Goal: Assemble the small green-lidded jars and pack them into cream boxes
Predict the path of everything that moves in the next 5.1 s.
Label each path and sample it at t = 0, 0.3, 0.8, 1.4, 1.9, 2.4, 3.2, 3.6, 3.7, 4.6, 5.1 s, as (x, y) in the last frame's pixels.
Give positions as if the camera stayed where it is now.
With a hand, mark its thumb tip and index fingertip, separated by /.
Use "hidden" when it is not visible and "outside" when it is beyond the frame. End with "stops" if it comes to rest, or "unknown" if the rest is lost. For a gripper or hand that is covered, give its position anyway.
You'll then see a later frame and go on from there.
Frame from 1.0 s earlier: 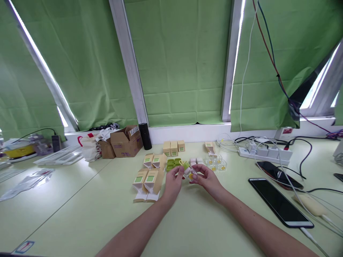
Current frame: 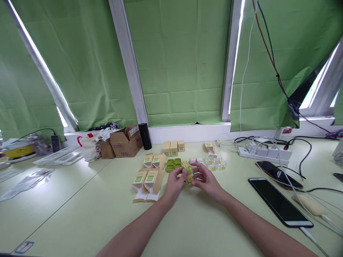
small clear jar: (190, 178) (190, 179) (189, 178) (192, 173) (194, 169) (197, 167) (192, 171) (190, 172) (189, 172) (192, 186) (193, 187)
green jar lid: (189, 171) (189, 171) (190, 172) (191, 169) (190, 166) (196, 164) (190, 170) (188, 170) (187, 170) (192, 181) (193, 182)
cream box with green label: (210, 147) (210, 147) (210, 147) (210, 147) (210, 147) (210, 147) (210, 147) (210, 147) (210, 147) (209, 146) (204, 135)
left hand: (189, 170)/(188, 172) (189, 169)/(189, 173) (188, 169)/(187, 167) (193, 176)/(189, 165) (192, 175)/(185, 163) (191, 176)/(188, 166) (193, 175)/(188, 164) (193, 176)/(188, 165) (191, 178)/(188, 166) (195, 189)/(194, 177) (189, 176)/(189, 169)
right hand: (191, 182)/(191, 166) (190, 183)/(191, 167) (191, 181)/(191, 166) (193, 176)/(193, 165) (197, 171)/(194, 160) (202, 168)/(198, 162) (195, 177)/(197, 160) (195, 177)/(195, 162) (198, 174)/(196, 162) (209, 150)/(210, 155) (207, 147)/(210, 139)

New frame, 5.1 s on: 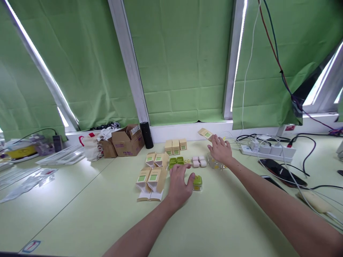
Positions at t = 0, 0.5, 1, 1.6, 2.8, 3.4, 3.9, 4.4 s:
cream box with green label: (206, 133) (187, 150) (181, 155) (196, 174) hidden (185, 157) (191, 163) (194, 164)
left hand: (192, 174)/(192, 167) (186, 162)/(186, 158) (186, 163)/(182, 155) (188, 172)/(189, 167) unknown
right hand: (210, 145)/(212, 137) (197, 171)/(195, 152) (205, 174)/(198, 165) (208, 169)/(203, 162) (206, 171)/(201, 163) (204, 175)/(200, 163) (203, 177)/(196, 165) (203, 173)/(198, 163)

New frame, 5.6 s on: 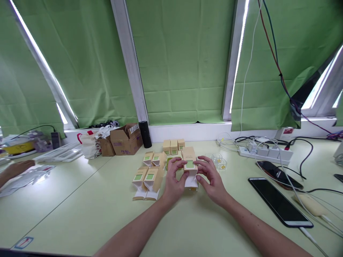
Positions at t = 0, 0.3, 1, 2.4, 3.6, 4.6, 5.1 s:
left hand: (187, 171)/(186, 164) (188, 172)/(187, 164) (195, 184)/(190, 160) (187, 173)/(186, 163) (188, 172)/(185, 164) (188, 171)/(185, 164) (186, 170)/(181, 158)
right hand: (198, 174)/(194, 163) (198, 174)/(195, 163) (199, 170)/(198, 161) (198, 173)/(194, 165) (196, 175)/(193, 166) (197, 172)/(193, 167) (195, 179)/(188, 169)

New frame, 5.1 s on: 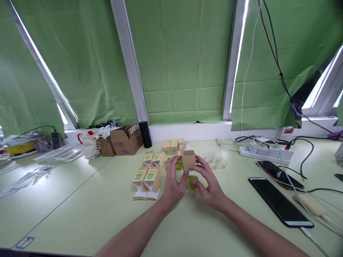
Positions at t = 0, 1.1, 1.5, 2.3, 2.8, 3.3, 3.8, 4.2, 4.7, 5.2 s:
small clear jar: (192, 186) (199, 178) (199, 177) (203, 161) (195, 166) (196, 168) (194, 175) (194, 177) (193, 179) hidden
green jar lid: (192, 181) (199, 174) (199, 174) (205, 159) (198, 164) (198, 165) (195, 172) (194, 174) (192, 176) (192, 178)
cream box with green label: (188, 159) (186, 173) (187, 174) (190, 176) (194, 180) stops
left hand: (186, 170)/(181, 158) (184, 177)/(183, 165) (183, 170)/(183, 166) (184, 173)/(184, 162) (188, 175)/(189, 165) (186, 174)/(188, 165) (184, 176)/(188, 165) stops
right hand: (195, 179)/(188, 169) (201, 181)/(199, 174) (202, 181)/(200, 174) (204, 164)/(205, 157) (200, 170)/(197, 160) (200, 171)/(196, 162) (197, 177)/(195, 170) (196, 179)/(194, 173) (196, 173)/(195, 176) (194, 174)/(193, 177)

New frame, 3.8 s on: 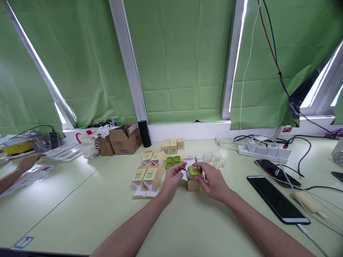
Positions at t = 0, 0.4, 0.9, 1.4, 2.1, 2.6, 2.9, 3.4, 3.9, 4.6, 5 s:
green jar lid: (194, 171) (193, 173) (191, 175) (191, 177) (193, 178) (193, 178) (193, 178) (193, 178) (193, 178) hidden hidden
left hand: (183, 175)/(187, 164) (183, 175)/(187, 164) (183, 176)/(187, 164) (183, 176)/(187, 163) (184, 174)/(187, 163) (186, 172)/(186, 163) (189, 172)/(186, 164) (191, 174)/(186, 164) stops
right hand: (196, 176)/(194, 169) (195, 178)/(193, 172) (195, 172)/(194, 175) (193, 172)/(192, 176) (199, 168)/(195, 167) (200, 166)/(199, 162) (201, 171)/(200, 162) (202, 174)/(200, 162) (195, 171)/(197, 165) stops

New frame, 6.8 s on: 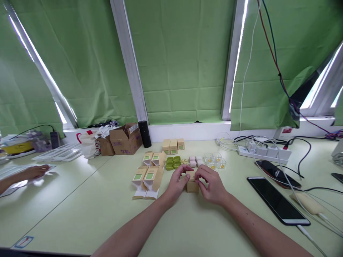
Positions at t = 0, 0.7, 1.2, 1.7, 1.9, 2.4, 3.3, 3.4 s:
cream box with green label: (192, 182) (192, 181) (192, 179) (193, 178) (194, 178) (194, 174) (183, 149) (183, 149)
left hand: (191, 174)/(192, 171) (192, 179)/(193, 171) (185, 171)/(187, 167) (182, 171)/(184, 168) (189, 178)/(191, 167) (193, 175)/(197, 164) (182, 150)/(185, 146) (183, 152)/(186, 146)
right hand: (199, 181)/(197, 182) (199, 184)/(200, 185) (201, 178)/(198, 173) (204, 180)/(203, 179) stops

